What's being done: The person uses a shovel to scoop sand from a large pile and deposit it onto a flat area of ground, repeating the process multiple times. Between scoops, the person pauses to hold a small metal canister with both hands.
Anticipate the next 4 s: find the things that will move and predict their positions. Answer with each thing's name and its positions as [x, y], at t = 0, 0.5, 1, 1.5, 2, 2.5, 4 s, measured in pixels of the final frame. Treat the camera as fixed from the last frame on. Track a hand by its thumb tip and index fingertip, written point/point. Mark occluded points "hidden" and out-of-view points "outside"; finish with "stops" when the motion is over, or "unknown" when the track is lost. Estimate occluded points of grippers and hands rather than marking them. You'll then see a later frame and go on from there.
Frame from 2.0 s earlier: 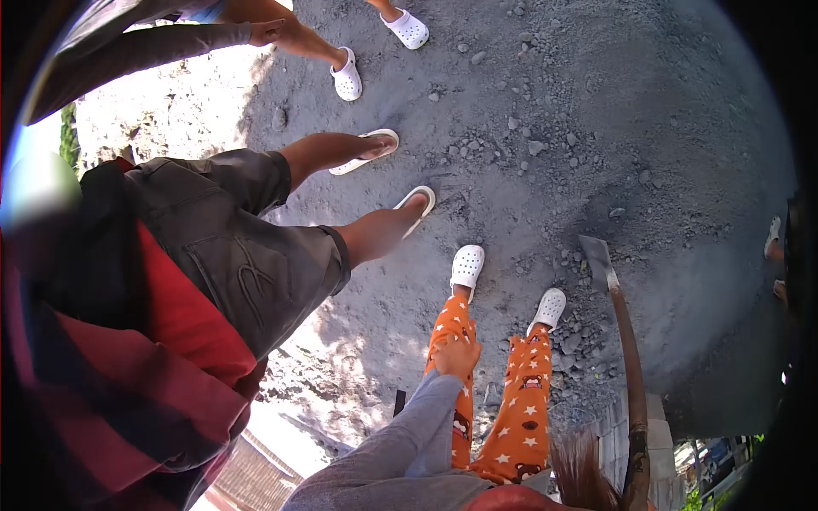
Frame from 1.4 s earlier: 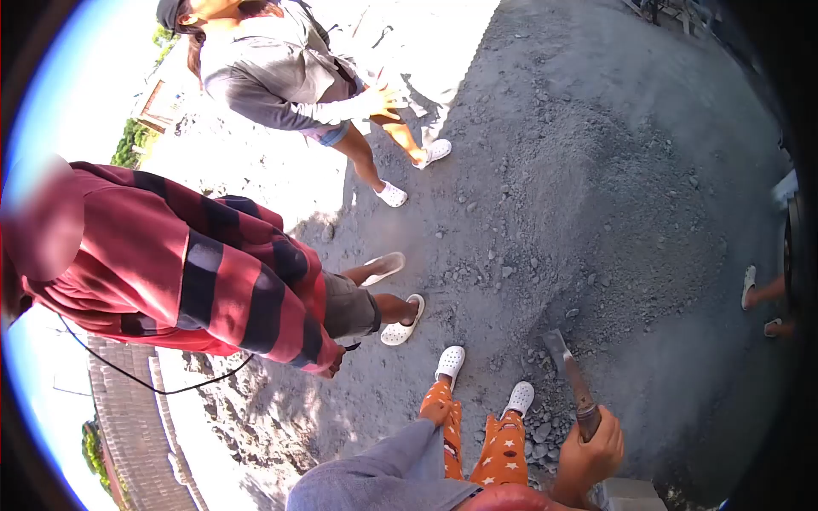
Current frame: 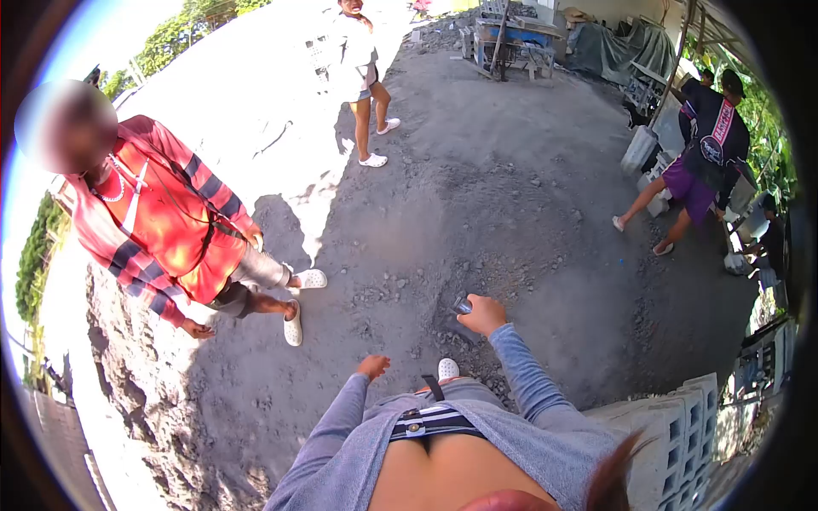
metal shovel with D-handle: [461, 308] [425, 412] [355, 459] [259, 428] [149, 373] [102, 361] [105, 347]
left hand: [384, 360]/[388, 363] [309, 457]/[316, 457] [308, 481]/[314, 480] [303, 492]/[310, 491] [228, 461]/[233, 460] [134, 416]/[139, 414] [108, 343]/[110, 344]
right hand: [462, 316]/[474, 305] [415, 438]/[423, 424] [357, 473]/[367, 461] [258, 435]/[266, 430] [157, 376]/[158, 371] [108, 344]/[108, 345] [112, 342]/[112, 344]

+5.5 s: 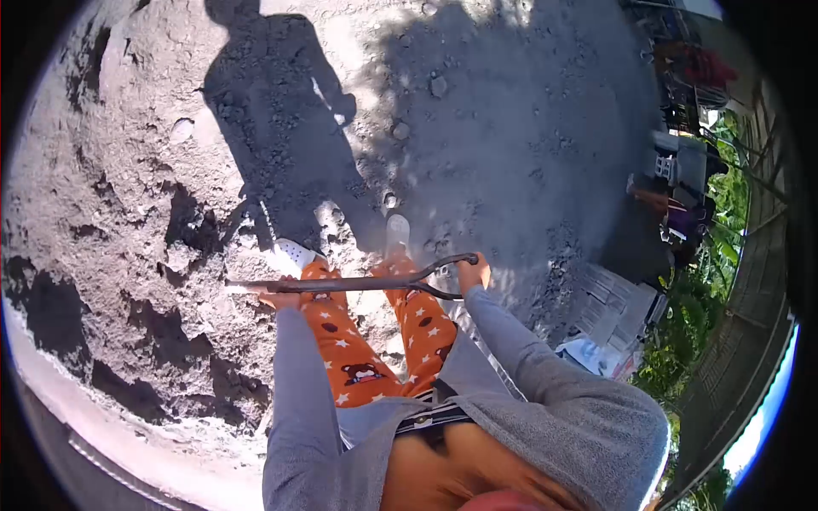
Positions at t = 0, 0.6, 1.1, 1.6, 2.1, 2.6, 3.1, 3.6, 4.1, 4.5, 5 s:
metal shovel with D-handle: [332, 285] [505, 240] [594, 205] [620, 186] [648, 166] [628, 195] [602, 232] [598, 223] [417, 224] [246, 327] [211, 246]
left hand: [257, 295]/[279, 278] [402, 219]/[382, 222] [551, 191]/[542, 182] [634, 171]/[622, 172] [669, 161]/[657, 165] [613, 180]/[603, 179] [566, 240]/[556, 226] [545, 258]/[515, 216] [488, 217]/[462, 199] [351, 264]/[342, 235] [286, 188]/[289, 185]
right hand: [465, 261]/[471, 259] [601, 226]/[596, 223] [639, 215]/[636, 215] [600, 263]/[598, 266] [615, 240]/[614, 241] [650, 202]/[649, 203] [651, 190]/[652, 191] [647, 174]/[646, 177] [448, 152]/[459, 161] [279, 196]/[307, 215] [271, 171]/[267, 176]

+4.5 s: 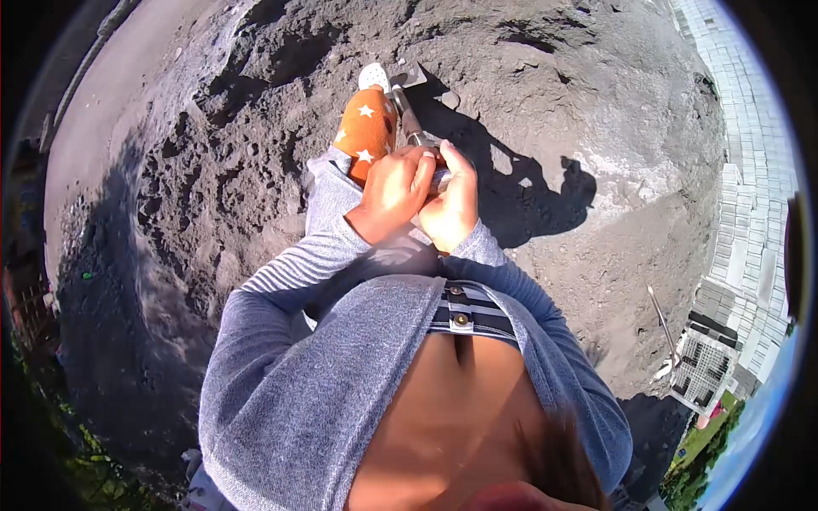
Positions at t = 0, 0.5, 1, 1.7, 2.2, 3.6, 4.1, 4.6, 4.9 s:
metal shovel with D-handle: [408, 118] [403, 111] [413, 121] [403, 125] [395, 194] [378, 483] [396, 487] [416, 502] [401, 497]
left hand: [429, 155]/[430, 159] [425, 156]/[423, 160] [372, 153]/[379, 163] [382, 98]/[400, 111] [386, 161]/[397, 182] [384, 462]/[389, 455] [410, 498]/[403, 490] outside/[418, 505] [417, 494]/[410, 485]
right hand: [446, 142]/[439, 149] [433, 151]/[430, 149] [451, 218]/[451, 224] [425, 216]/[427, 217] [406, 325]/[406, 326] outside/[348, 510] [318, 471]/[316, 470] [338, 489]/[337, 488] [355, 508]/[353, 507]

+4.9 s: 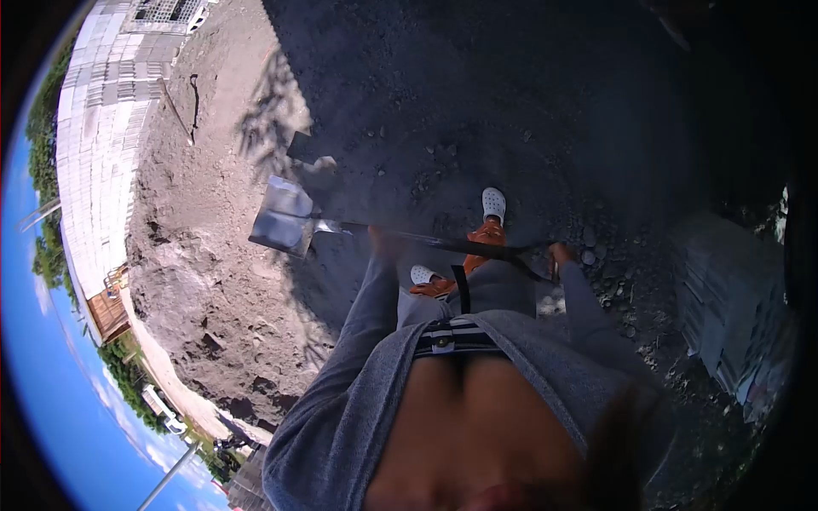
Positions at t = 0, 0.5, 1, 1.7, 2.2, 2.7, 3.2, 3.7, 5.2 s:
metal shovel with D-handle: [403, 236] [338, 351] [272, 379] [223, 401] [230, 395] [257, 353] [252, 361] [256, 360] [291, 202]
left hand: [372, 224]/[394, 222] [331, 348]/[343, 333] [273, 379]/[275, 368] [223, 401]/[224, 398] [233, 392]/[233, 391] [249, 373]/[251, 369] [260, 360]/[263, 353] [261, 358]/[265, 354] [283, 176]/[298, 178]
right hand: [549, 250]/[550, 252] [363, 306]/[368, 308] [261, 360]/[263, 361] [220, 393]/[221, 393] [229, 387]/[229, 387] [255, 332]/[256, 331] [238, 359]/[238, 357] [253, 356]/[254, 355] [395, 231]/[398, 233]

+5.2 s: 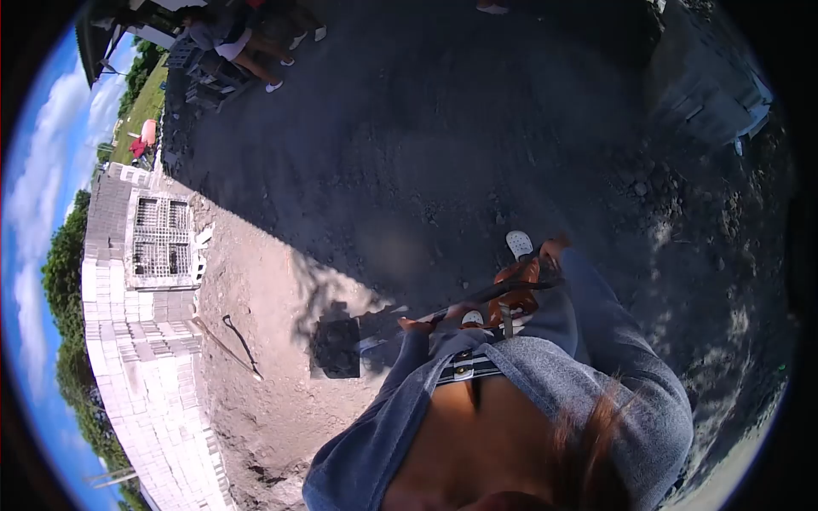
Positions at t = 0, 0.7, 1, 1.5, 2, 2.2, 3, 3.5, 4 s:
metal shovel with D-handle: [428, 321] [417, 163] [415, 256] [532, 384] [508, 491] outside outside outside outside
left hand: [400, 310]/[414, 309] [403, 153]/[426, 153] [395, 253]/[408, 237] [521, 403]/[519, 387] [506, 492]/[500, 479] outside outside outside outside
right hand: [539, 255]/[541, 255] [571, 182]/[572, 185] [533, 167]/[536, 169] [481, 280]/[481, 276] [464, 466]/[466, 462] outside/[459, 510] outside outside outside

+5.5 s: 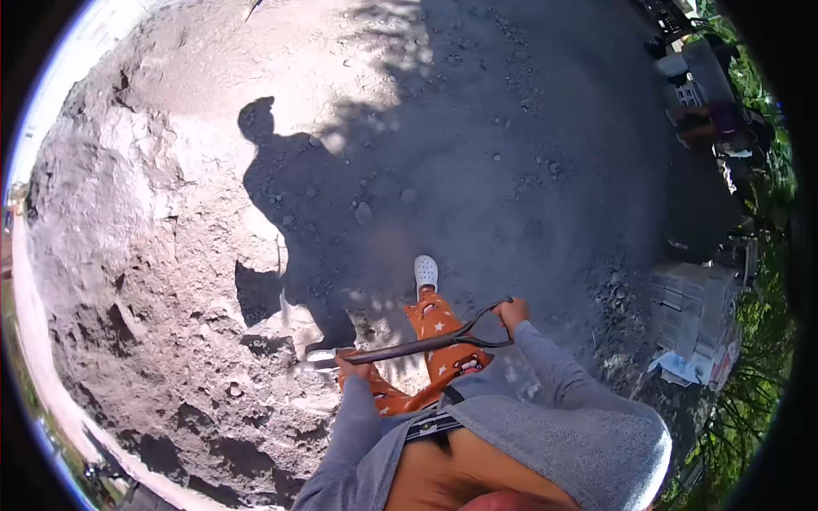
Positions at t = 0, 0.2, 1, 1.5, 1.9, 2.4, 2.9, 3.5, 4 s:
metal shovel with D-handle: [377, 354] [425, 304] [575, 131] [614, 89] [627, 65] [590, 88] [587, 209] [443, 221] [189, 202]
left hand: [336, 354]/[349, 350] [363, 302]/[383, 299] [527, 105]/[537, 115] [621, 77]/[616, 85] [649, 56]/[644, 68] [570, 71]/[570, 83] [532, 253]/[532, 234] [386, 268]/[390, 251] [223, 196]/[234, 193]
right hand: [497, 310]/[498, 311] [558, 254]/[560, 257] [654, 203]/[652, 205] [628, 196]/[628, 199] [633, 183]/[634, 186] [649, 147]/[648, 149] [632, 111]/[631, 109] [522, 99]/[527, 99] [247, 171]/[251, 171]

